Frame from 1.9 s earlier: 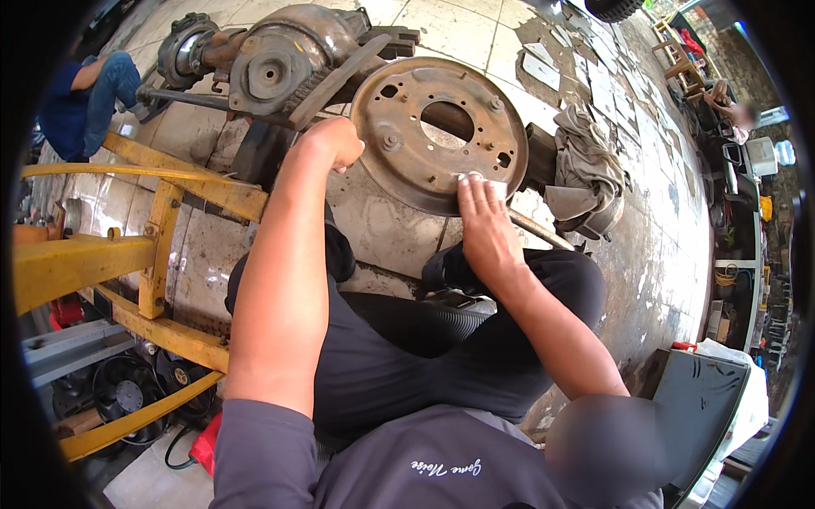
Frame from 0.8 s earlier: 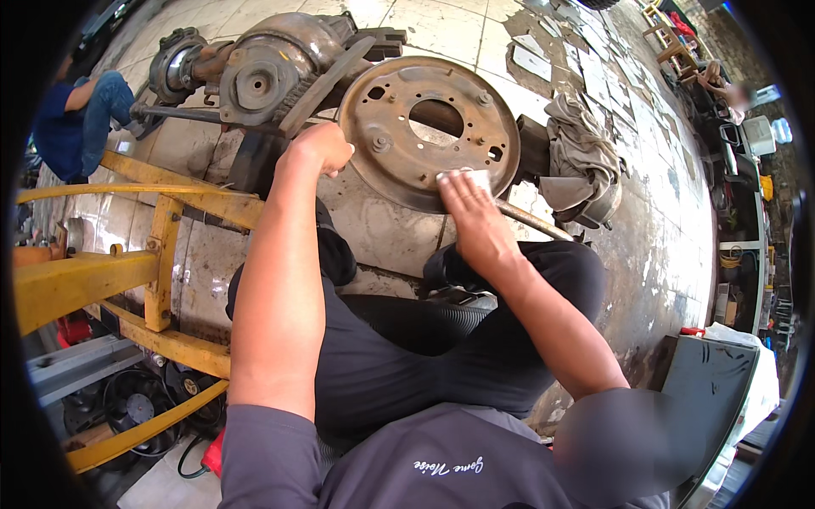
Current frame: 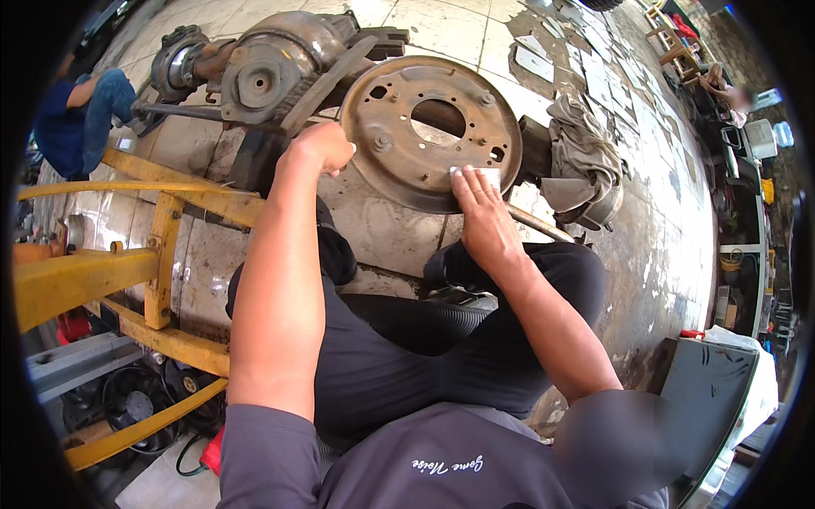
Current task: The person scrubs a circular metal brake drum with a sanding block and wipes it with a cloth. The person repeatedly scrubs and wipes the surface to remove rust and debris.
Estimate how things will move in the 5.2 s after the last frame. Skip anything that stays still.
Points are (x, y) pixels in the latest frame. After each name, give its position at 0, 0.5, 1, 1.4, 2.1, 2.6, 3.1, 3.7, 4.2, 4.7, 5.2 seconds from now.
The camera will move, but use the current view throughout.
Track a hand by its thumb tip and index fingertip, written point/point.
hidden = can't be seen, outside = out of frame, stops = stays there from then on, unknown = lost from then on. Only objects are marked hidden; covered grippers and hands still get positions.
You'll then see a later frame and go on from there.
white sandpaper pad: (478, 182) (481, 184) (471, 186) (484, 180) (486, 183) (476, 185) (457, 185) (461, 176) (457, 176) (457, 176) (470, 178)
right hand: (470, 214)/(455, 176) (469, 213)/(457, 175) (468, 214)/(457, 176) (474, 210)/(461, 172) (476, 214)/(464, 175) (468, 216)/(454, 176) (455, 215)/(438, 175) (451, 206)/(441, 168) (451, 209)/(439, 171) (450, 206)/(437, 169) (459, 210)/(446, 171)

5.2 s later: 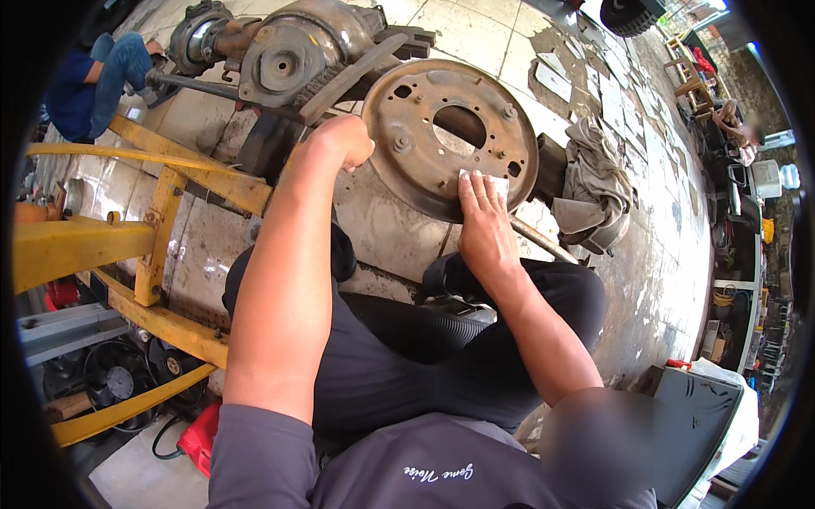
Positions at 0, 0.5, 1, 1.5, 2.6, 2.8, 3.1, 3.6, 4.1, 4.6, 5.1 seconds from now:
white sandpaper pad: (484, 190) (476, 191) (473, 193) (486, 196) (494, 202) (489, 199) (484, 197) (496, 199) (499, 195) (497, 195) (479, 196)
right hand: (469, 221)/(461, 180) (466, 218)/(456, 178) (465, 219)/(458, 178) (484, 221)/(477, 180) (485, 225)/(481, 189) (481, 224)/(475, 187) (478, 225)/(471, 189) (483, 224)/(479, 186) (484, 219)/(482, 182) (485, 221)/(480, 181) (474, 222)/(466, 184)

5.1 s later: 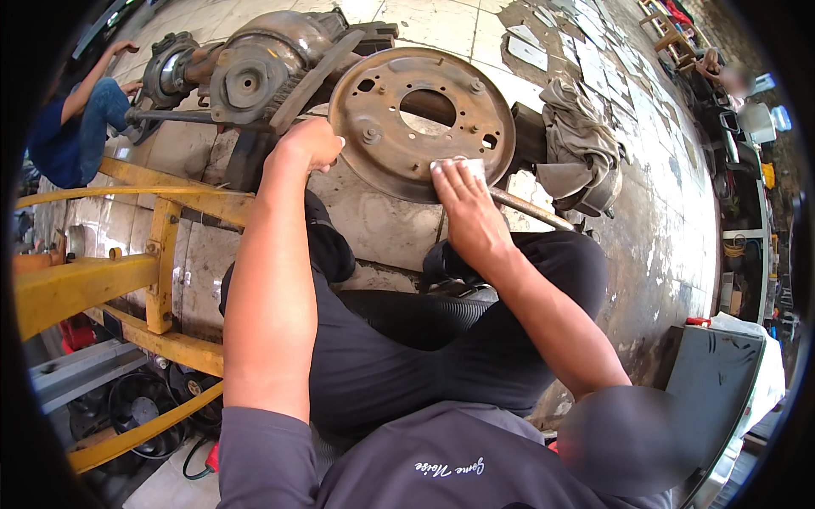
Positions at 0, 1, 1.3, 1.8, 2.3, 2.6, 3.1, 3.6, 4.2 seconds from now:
white sandpaper pad: (460, 174) (450, 157) (454, 146) (448, 135) (457, 159) (437, 153) (433, 148) (432, 144) (442, 151)
right hand: (459, 201)/(444, 164) (457, 178)/(435, 145) (461, 174)/(436, 140) (453, 162)/(428, 130) (475, 187)/(450, 159) (440, 186)/(425, 152) (451, 183)/(423, 157) (451, 178)/(420, 156) (459, 186)/(429, 162)

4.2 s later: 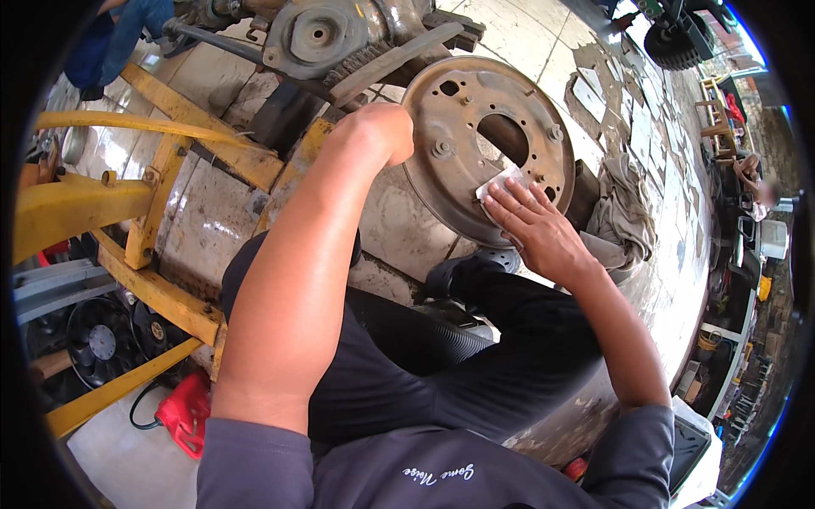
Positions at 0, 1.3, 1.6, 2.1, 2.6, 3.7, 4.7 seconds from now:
right hand: (506, 228)/(486, 194) (507, 221)/(494, 183) (505, 223)/(492, 185) (493, 229)/(489, 192) (495, 217)/(490, 180) (482, 222)/(487, 181) (480, 223)/(488, 183)

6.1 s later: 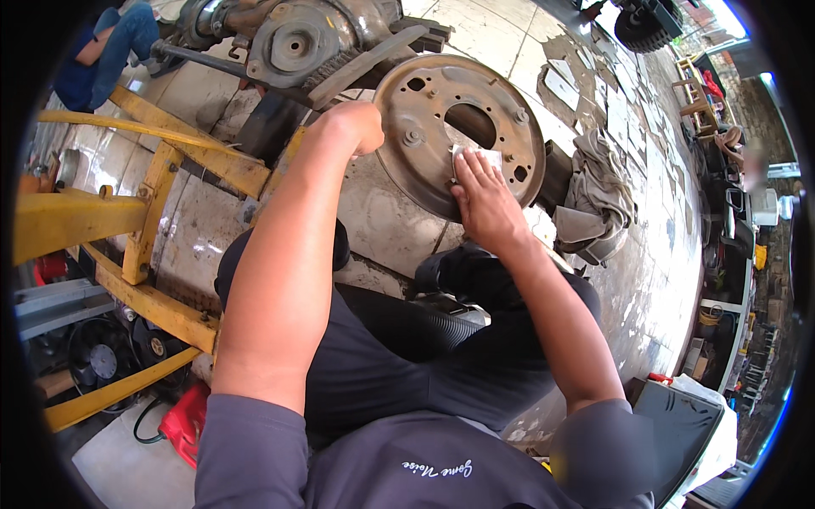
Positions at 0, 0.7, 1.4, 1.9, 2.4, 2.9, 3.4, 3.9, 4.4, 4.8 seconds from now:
white sandpaper pad: (478, 164) (478, 173) (476, 193) (477, 191) (484, 184) (489, 186) (496, 188) (479, 189) (475, 193) (490, 189)
right hand: (460, 185)/(464, 153) (450, 199)/(460, 166) (451, 217)/(461, 181) (451, 213)/(461, 179) (458, 209)/(467, 178) (463, 208)/(474, 177) (470, 212)/(477, 182) (456, 218)/(463, 185) (461, 218)/(468, 185) (468, 215)/(476, 184)

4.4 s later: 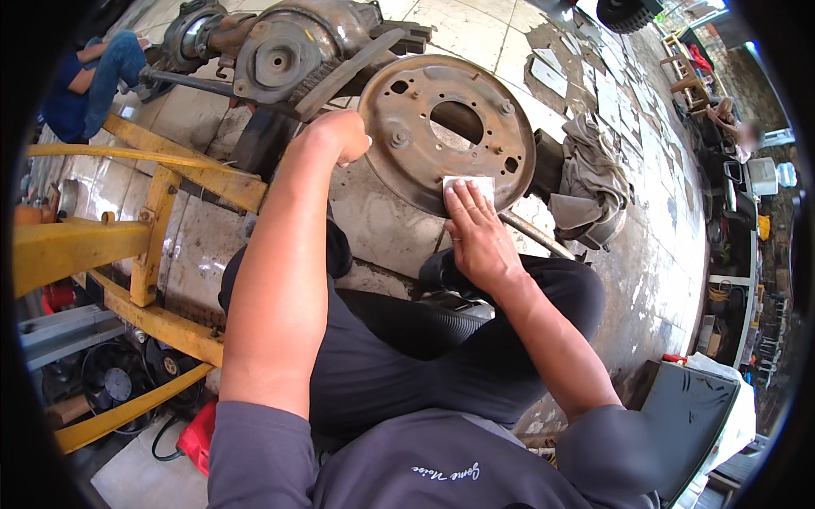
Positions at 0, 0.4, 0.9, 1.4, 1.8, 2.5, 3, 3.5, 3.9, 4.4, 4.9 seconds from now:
white sandpaper pad: (469, 192) (484, 187) (483, 190) (471, 192) (483, 185) (477, 181) (500, 186) (488, 192) (498, 187) (510, 180) (498, 189)
right hand: (457, 218)/(462, 185) (464, 215)/(470, 183) (464, 217)/(470, 186) (458, 220)/(462, 189) (461, 213)/(467, 181) (455, 207)/(460, 176) (476, 209)/(483, 180) (466, 217)/(473, 186) (473, 209)/(480, 180) (493, 194)/(499, 173) (480, 213)/(486, 182)

